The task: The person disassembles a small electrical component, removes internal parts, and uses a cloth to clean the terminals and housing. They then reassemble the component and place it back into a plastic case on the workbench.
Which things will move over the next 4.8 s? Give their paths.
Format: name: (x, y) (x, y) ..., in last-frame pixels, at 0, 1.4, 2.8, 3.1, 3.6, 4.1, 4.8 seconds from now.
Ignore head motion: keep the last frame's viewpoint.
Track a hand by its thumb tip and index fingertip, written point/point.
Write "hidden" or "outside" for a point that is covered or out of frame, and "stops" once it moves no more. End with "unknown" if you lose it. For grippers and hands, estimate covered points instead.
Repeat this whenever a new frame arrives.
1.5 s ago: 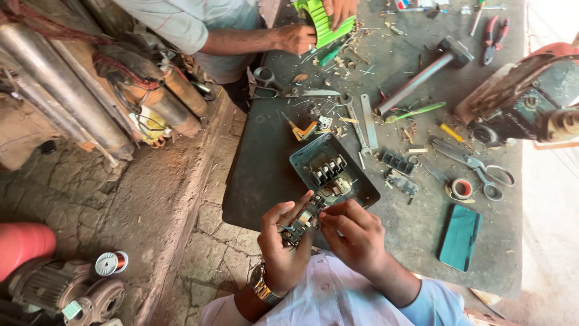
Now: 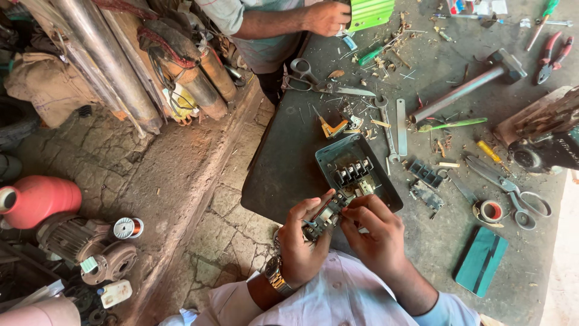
black electrical contactor block with yellow wire: (322, 218) (326, 213) (297, 254) (304, 252) (296, 253) (278, 264) (282, 265)
green-handled screwdriver: (543, 22) (543, 22) hidden outside (260, 81) (253, 219) (243, 257)
left hand: (330, 224)/(317, 199) (335, 214)/(321, 195) (283, 242)/(296, 235) (300, 252)/(290, 240) (287, 248)/(276, 237) (279, 262)/(273, 244) (285, 264)/(282, 247)
right hand: (346, 216)/(348, 213) (375, 208)/(380, 208) (533, 25)/(528, 25) outside (299, 48)/(302, 59) (200, 241)/(209, 235) (267, 192)/(247, 190)

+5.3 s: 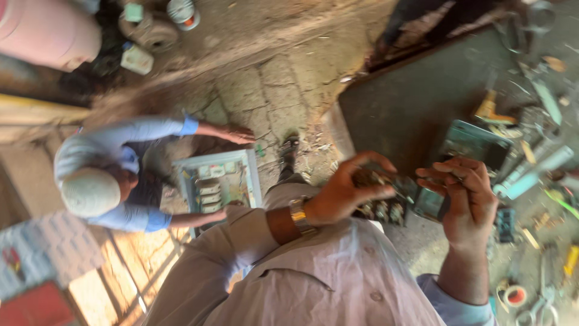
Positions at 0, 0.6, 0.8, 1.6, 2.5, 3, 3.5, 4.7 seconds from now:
black electrical contactor block with yellow wire: (384, 196) (430, 209) (439, 215) (470, 225) (470, 228) (464, 224) (459, 226) (458, 220)
flat dark grey abrasive strip: (436, 184) (484, 243) (493, 258) (463, 256) (515, 268) (502, 260) (496, 256) (498, 251)
left hand: (389, 193)/(390, 172) (434, 208)/(444, 184) (453, 204)/(457, 188) (463, 181)/(489, 156) (480, 201)/(498, 214) (474, 208)/(491, 210) (469, 212)/(484, 213) (468, 206)/(482, 207)
right hand: (454, 177)/(438, 167) (484, 245)/(488, 237) (483, 245)/(502, 240) (483, 240)/(490, 234) (494, 244)/(511, 247) (475, 241)/(488, 238) (465, 240)/(475, 237) (473, 238)/(485, 234)

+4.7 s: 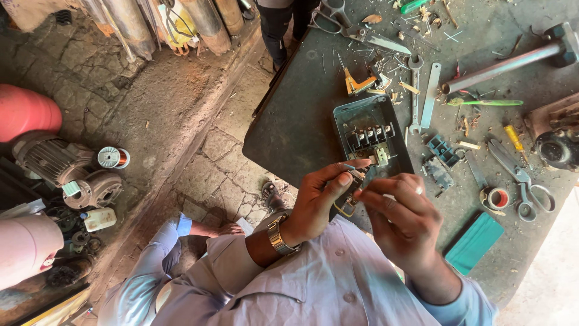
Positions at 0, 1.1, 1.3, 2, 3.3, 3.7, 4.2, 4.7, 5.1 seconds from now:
black electrical contactor block with yellow wire: (353, 189) (351, 185) (350, 188) (343, 194) (335, 211) (359, 222) (358, 220) (360, 218) (356, 213)
flat dark grey abrasive strip: (385, 197) hidden hidden hidden (414, 170) (403, 203) (408, 163) (408, 230) (407, 235)
left hand: (347, 176)/(366, 165) (345, 171)/(365, 160) (347, 174)/(360, 158) (338, 178)/(350, 160) (312, 198)/(334, 178) (327, 188)/(376, 188) (328, 184)/(372, 182) (340, 185)/(372, 185) (340, 182)/(368, 179)
right hand: (366, 198)/(363, 192) (357, 193)/(363, 187) (358, 196)/(363, 190) (355, 199)/(355, 189) (406, 171)/(398, 162) (390, 214)/(396, 205) (391, 213)/(396, 200) (375, 204)/(381, 195) (369, 209)/(373, 199)

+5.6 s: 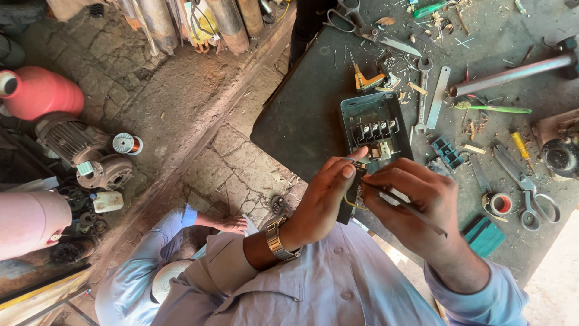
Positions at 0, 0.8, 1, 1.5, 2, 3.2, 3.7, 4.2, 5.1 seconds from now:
black electrical contactor block with yellow wire: (351, 192) (356, 186) (355, 182) (354, 181) (360, 183) (355, 183) (352, 176) (353, 191) (344, 186)
flat dark grey abrasive strip: (407, 209) (394, 196) (397, 220) (402, 211) (403, 208) (401, 201) (421, 179) (416, 191) (377, 180)
left hand: (347, 170)/(363, 152) (356, 175)/(359, 137) (360, 175)/(355, 132) (356, 178)/(357, 134) (363, 175)/(365, 135) (360, 177)/(357, 137) (345, 167)/(349, 130) (329, 153)/(371, 152) (335, 163)/(356, 152)
right hand: (370, 192)/(372, 182) (367, 188)/(373, 184) (368, 185)/(373, 182) (366, 192)/(371, 183) (373, 189)/(376, 181) (368, 188)/(371, 182) (371, 179)/(376, 171) (368, 180)/(366, 168) (354, 184)/(358, 172)

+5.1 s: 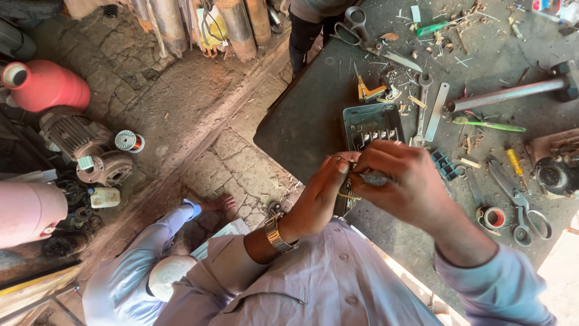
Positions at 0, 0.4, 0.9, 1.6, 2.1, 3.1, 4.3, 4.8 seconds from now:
black electrical contactor block with yellow wire: (346, 187) (344, 192) (360, 183) (382, 176) (378, 173) (346, 164) (397, 176) (431, 188)
flat dark grey abrasive strip: (380, 182) (380, 205) (392, 213) (398, 216) (395, 219) (356, 216) (404, 230) (444, 248)
left hand: (340, 164)/(360, 156) (340, 169)/(355, 159) (359, 165)/(376, 152) (386, 159)/(399, 152) (387, 158)/(410, 149) (357, 153)/(377, 148) (402, 170)/(427, 143) (441, 183)/(459, 150)
right hand: (357, 185)/(361, 173) (354, 187)/(365, 181) (364, 187)/(380, 182) (396, 187)/(407, 182) (378, 182)/(398, 178) (345, 176)/(359, 171) (391, 186)/(413, 186) (417, 202)/(438, 200)

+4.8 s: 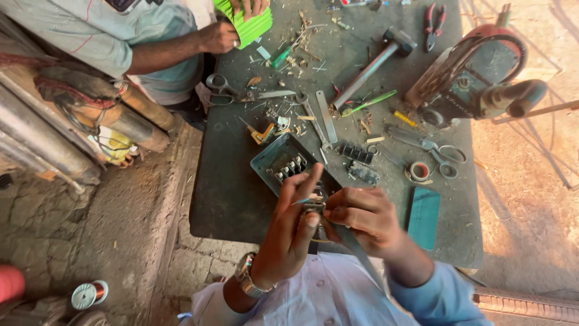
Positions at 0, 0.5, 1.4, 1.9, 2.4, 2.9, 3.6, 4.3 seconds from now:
black electrical contactor block with yellow wire: (314, 217) (321, 202) (327, 203) (324, 218) (316, 215) (288, 198) (236, 169) (244, 174)
flat dark grey abrasive strip: (358, 254) (364, 241) (396, 201) (415, 186) (400, 187) (348, 212) (389, 195) (379, 199)
left hand: (314, 213)/(320, 171) (322, 202)/(327, 172) (294, 168)/(330, 155) (291, 188)/(336, 160) (277, 189)/(318, 156) (249, 180)/(282, 155) (247, 166)/(232, 150) (257, 176)/(236, 149)
right hand: (322, 226)/(331, 218) (326, 210)/(337, 200) (369, 184)/(373, 172) (424, 172)/(408, 151) (402, 173)/(404, 151) (354, 214)/(356, 189) (386, 186)/(393, 175) (378, 196)/(382, 183)

